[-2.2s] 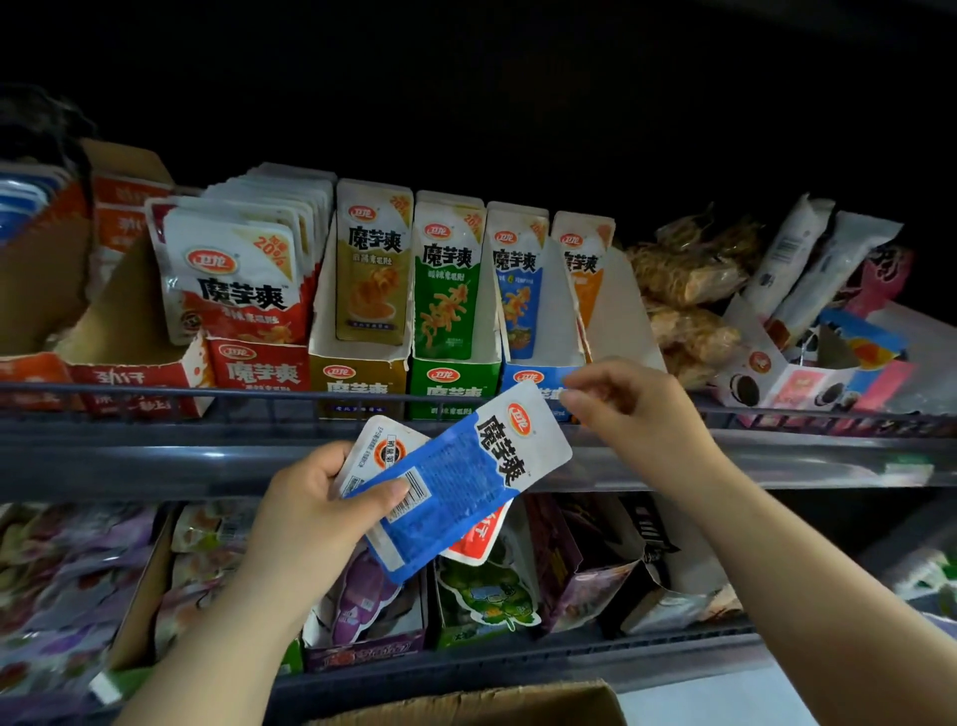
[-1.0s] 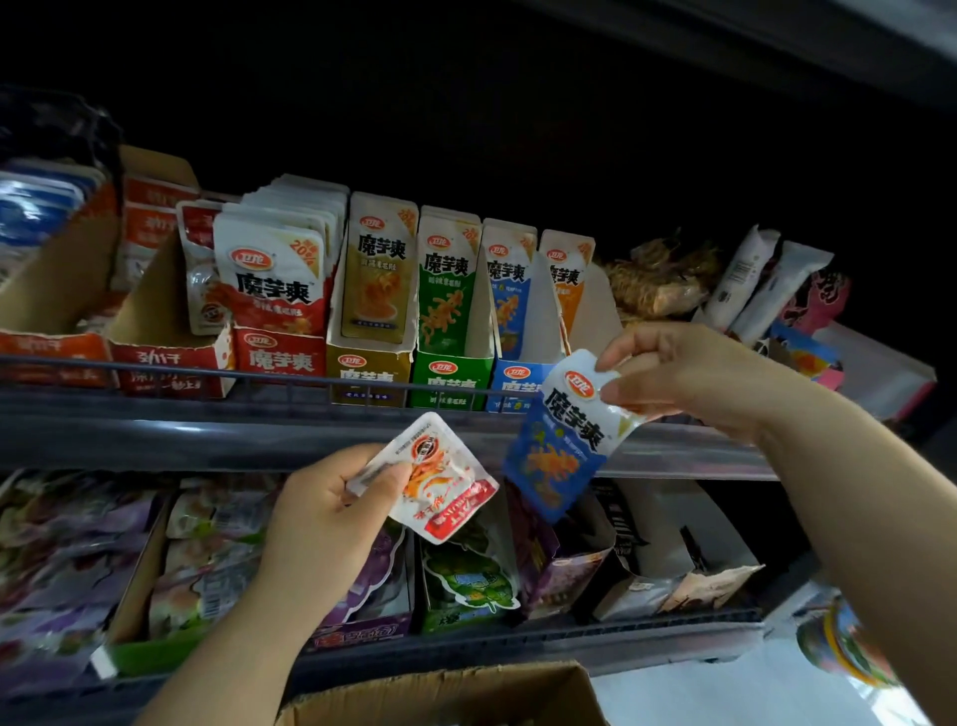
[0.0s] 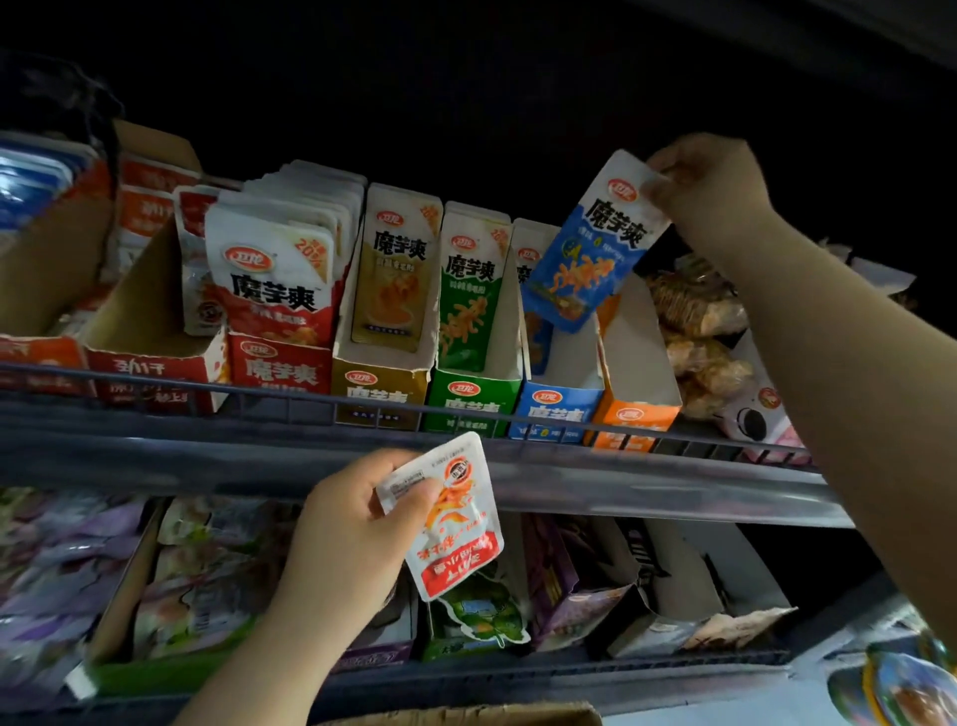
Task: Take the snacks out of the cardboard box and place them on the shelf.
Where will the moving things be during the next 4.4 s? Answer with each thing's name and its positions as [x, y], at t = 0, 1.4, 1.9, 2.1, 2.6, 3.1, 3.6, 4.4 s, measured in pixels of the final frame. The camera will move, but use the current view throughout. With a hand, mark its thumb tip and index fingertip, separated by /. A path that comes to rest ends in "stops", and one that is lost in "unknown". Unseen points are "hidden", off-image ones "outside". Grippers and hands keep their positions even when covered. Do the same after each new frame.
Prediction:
blue konjac snack packet: [595, 242] [543, 291] stops
red and white fish snack packet: [446, 513] [400, 476] [399, 462] [387, 461] [337, 425] [184, 212] [159, 163] [195, 261]
left hand: [439, 470]/[446, 478] [383, 427]/[382, 431] [337, 441]/[342, 429] [326, 467]/[335, 444] [228, 469]/[221, 454] [142, 407]/[104, 316] [158, 427]/[122, 358] [103, 390]/[103, 339]
right hand: [651, 170]/[642, 158] [555, 257]/[563, 218] [486, 433]/[492, 401] [446, 447]/[439, 431] [392, 400]/[388, 379] [265, 185]/[256, 155] [176, 111]/[179, 100] [206, 213]/[208, 206]

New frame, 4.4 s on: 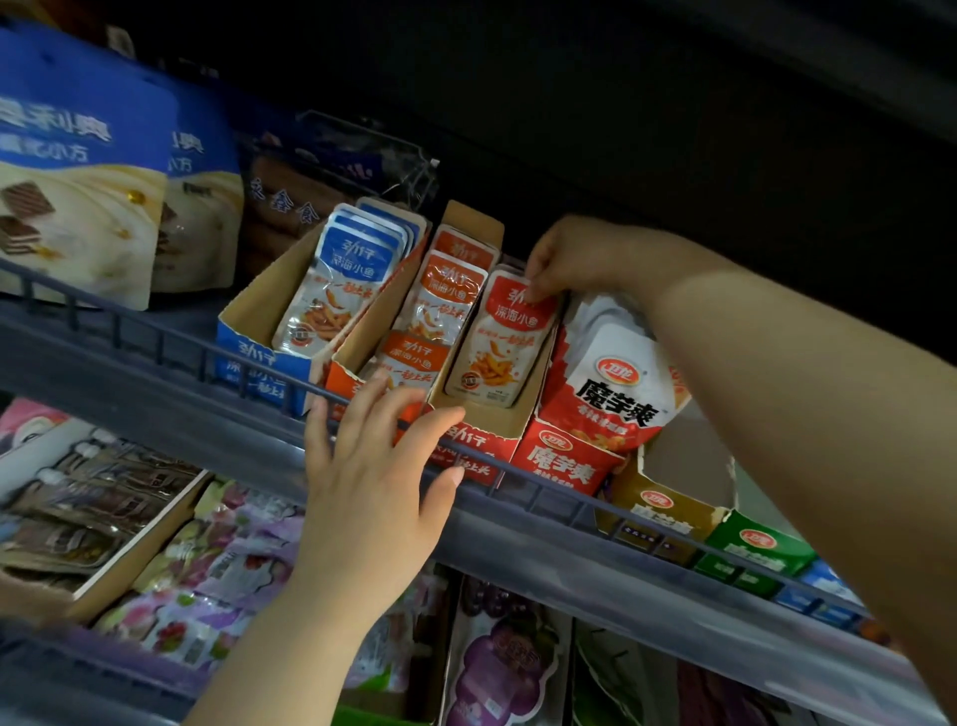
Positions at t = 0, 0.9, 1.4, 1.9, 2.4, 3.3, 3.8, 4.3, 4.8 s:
left hand: [450, 458]/[450, 407] [493, 500]/[490, 465] outside outside outside outside outside outside outside
right hand: [524, 298]/[516, 289] [585, 238]/[572, 241] [747, 612]/[780, 645] outside outside outside outside outside outside

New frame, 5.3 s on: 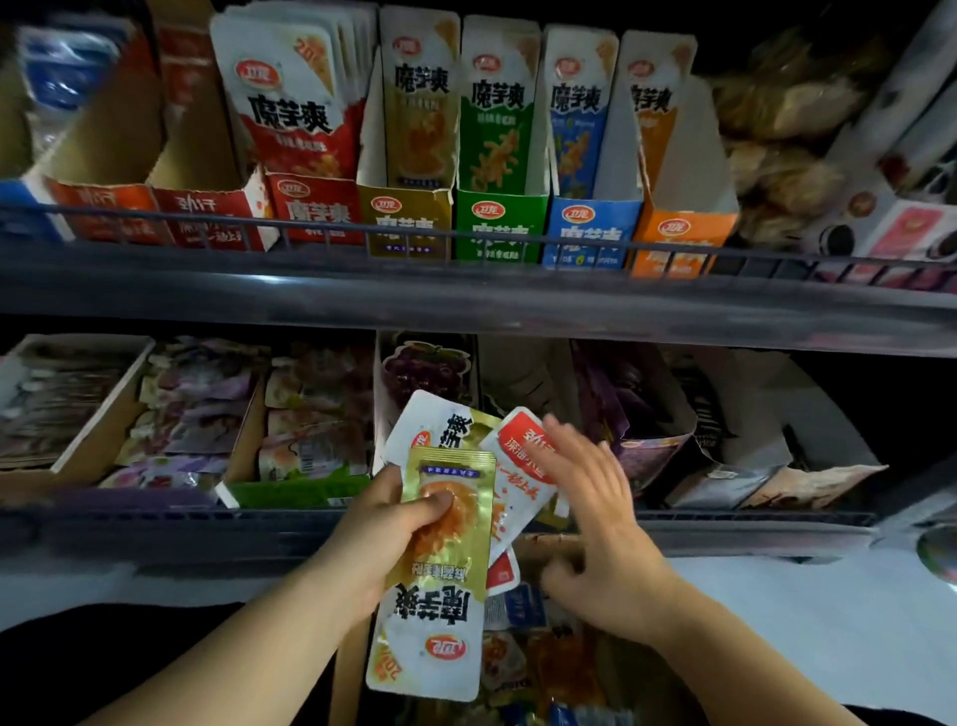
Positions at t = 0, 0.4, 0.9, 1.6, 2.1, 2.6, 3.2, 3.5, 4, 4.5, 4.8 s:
gold konjac snack packet: [437, 572] [449, 572] [453, 529] [487, 514] [647, 470] [504, 42] [453, 62] [464, 69] [447, 32] [442, 79] [436, 119]
gold konjac snack packet: [441, 434] [443, 431] [374, 428] [378, 389] [329, 280] [260, 231] [256, 224] [254, 236] [266, 231] [250, 224] [254, 231]
red and white fish snack packet: [508, 482] [523, 488] [455, 421] [454, 411] [405, 357] [330, 302] [317, 289] [319, 299] [325, 300] [307, 293] [312, 301]
red and white fish snack packet: [499, 566] [505, 570] [506, 530] [422, 505] [372, 440] [329, 397] [325, 390] [318, 395] [323, 399] [311, 394] [310, 399]
left hand: [454, 496]/[453, 474] [473, 493]/[469, 476] [471, 468]/[464, 460] [413, 425]/[412, 412] [364, 329]/[358, 318] [297, 284]/[284, 283] [273, 266]/[263, 264] [266, 274]/[261, 270] [285, 278]/[282, 269] [269, 268]/[257, 253] [270, 279]/[267, 263]
right hand: [538, 559]/[501, 442] [530, 470]/[527, 443] [483, 472]/[514, 420] [478, 474]/[473, 479] [597, 495]/[567, 400] [487, 58]/[488, 29] [424, 56]/[421, 50] [487, 80]/[436, 29] outside outside [413, 83]/[392, 7]

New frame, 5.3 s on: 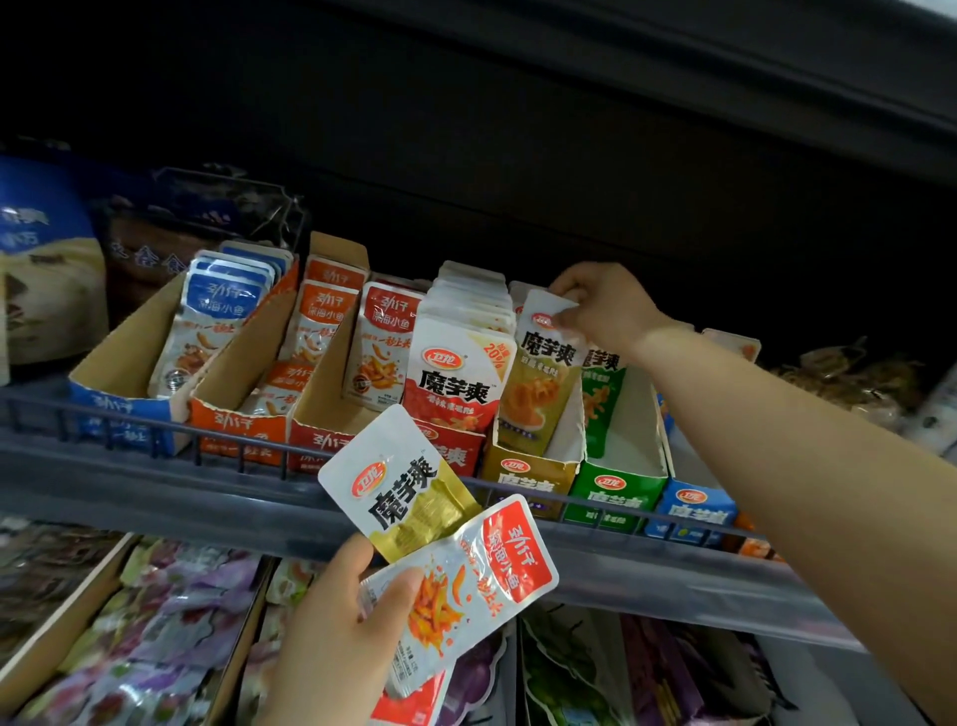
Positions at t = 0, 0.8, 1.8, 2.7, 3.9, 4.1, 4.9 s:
gold konjac snack packet: [402, 491] [405, 492] [517, 575] [635, 350] [534, 372] [534, 372] [530, 345]
red and white fish snack packet: [459, 591] [460, 591] [512, 651] [461, 633] [449, 585] stops
red and white fish snack packet: [413, 696] [409, 699] hidden [424, 591] [413, 555] [409, 553] [403, 550]
left hand: [408, 546]/[407, 532] [413, 551]/[410, 545] outside/[446, 683] [421, 580]/[408, 541] [407, 537]/[394, 537] [401, 543]/[391, 542] [395, 542]/[378, 529]
right hand: [549, 314]/[542, 291] [547, 318]/[556, 259] [530, 520]/[546, 552] [672, 259]/[647, 251] [542, 308]/[527, 295] [534, 306]/[523, 300] [582, 309]/[584, 281]

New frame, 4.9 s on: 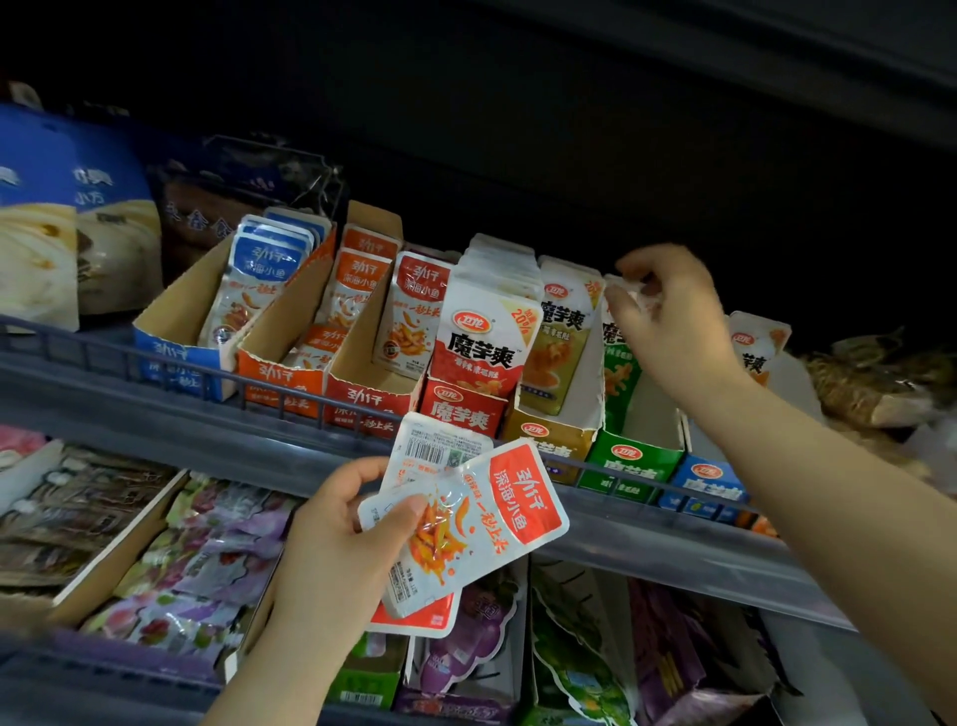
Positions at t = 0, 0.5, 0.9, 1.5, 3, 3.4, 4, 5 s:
red and white fish snack packet: [467, 522] [439, 506] [375, 459] [370, 242] [390, 308] stops
red and white fish snack packet: [428, 494] [390, 488] [304, 499] [249, 474] [297, 454] [286, 427] [281, 481] [321, 277]
left hand: [420, 488]/[406, 473] [385, 473]/[362, 460] [316, 484]/[301, 475] [242, 449]/[228, 442] [287, 442]/[283, 424] [286, 440]/[276, 428] [267, 472]/[252, 429] [283, 435]/[248, 371]
right hand: [610, 280]/[614, 253] [500, 438]/[501, 388] [422, 387]/[424, 386] [414, 182]/[406, 170] [421, 256]/[423, 246] [372, 190]/[366, 186] [308, 440]/[288, 418] [360, 225]/[351, 209]

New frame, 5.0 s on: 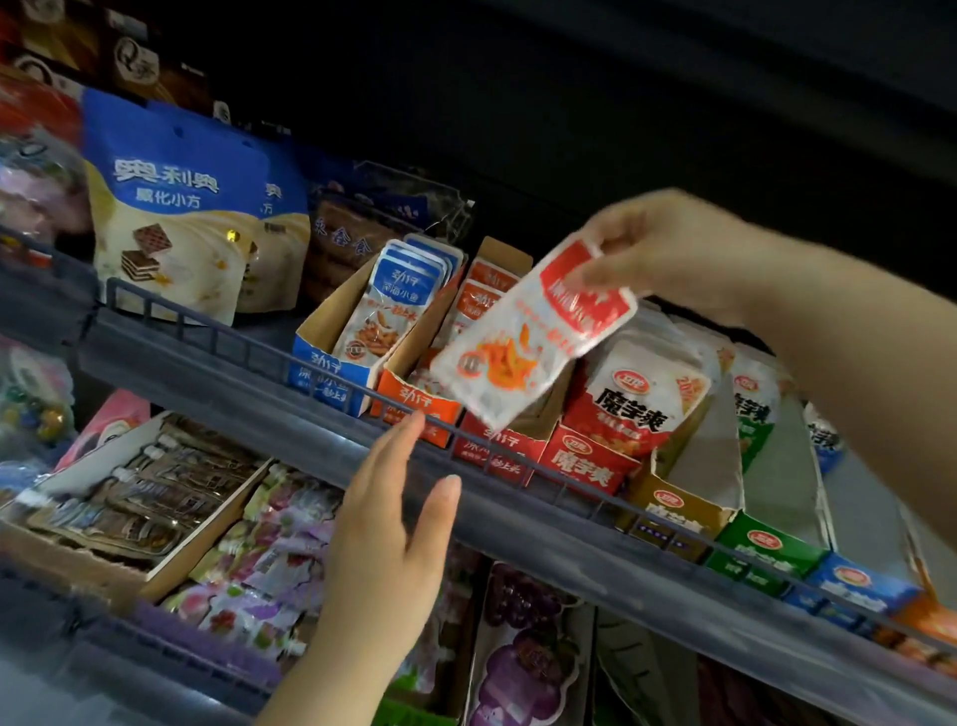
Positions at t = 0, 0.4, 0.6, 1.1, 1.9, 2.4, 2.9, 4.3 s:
red and white fish snack packet: [534, 329] [564, 319] [557, 309] [563, 316] [536, 355] [532, 362] [532, 362] hidden
left hand: [475, 478]/[440, 407] [490, 486]/[467, 444] [483, 480]/[466, 438] [464, 504]/[467, 437] [470, 511]/[465, 435] [472, 514]/[465, 439] [505, 603]/[508, 578] outside
right hand: [555, 278]/[552, 263] [577, 282]/[572, 260] [570, 268]/[566, 242] [586, 287]/[581, 266] [540, 315]/[531, 305] [546, 302]/[538, 276] [649, 364]/[633, 366] outside

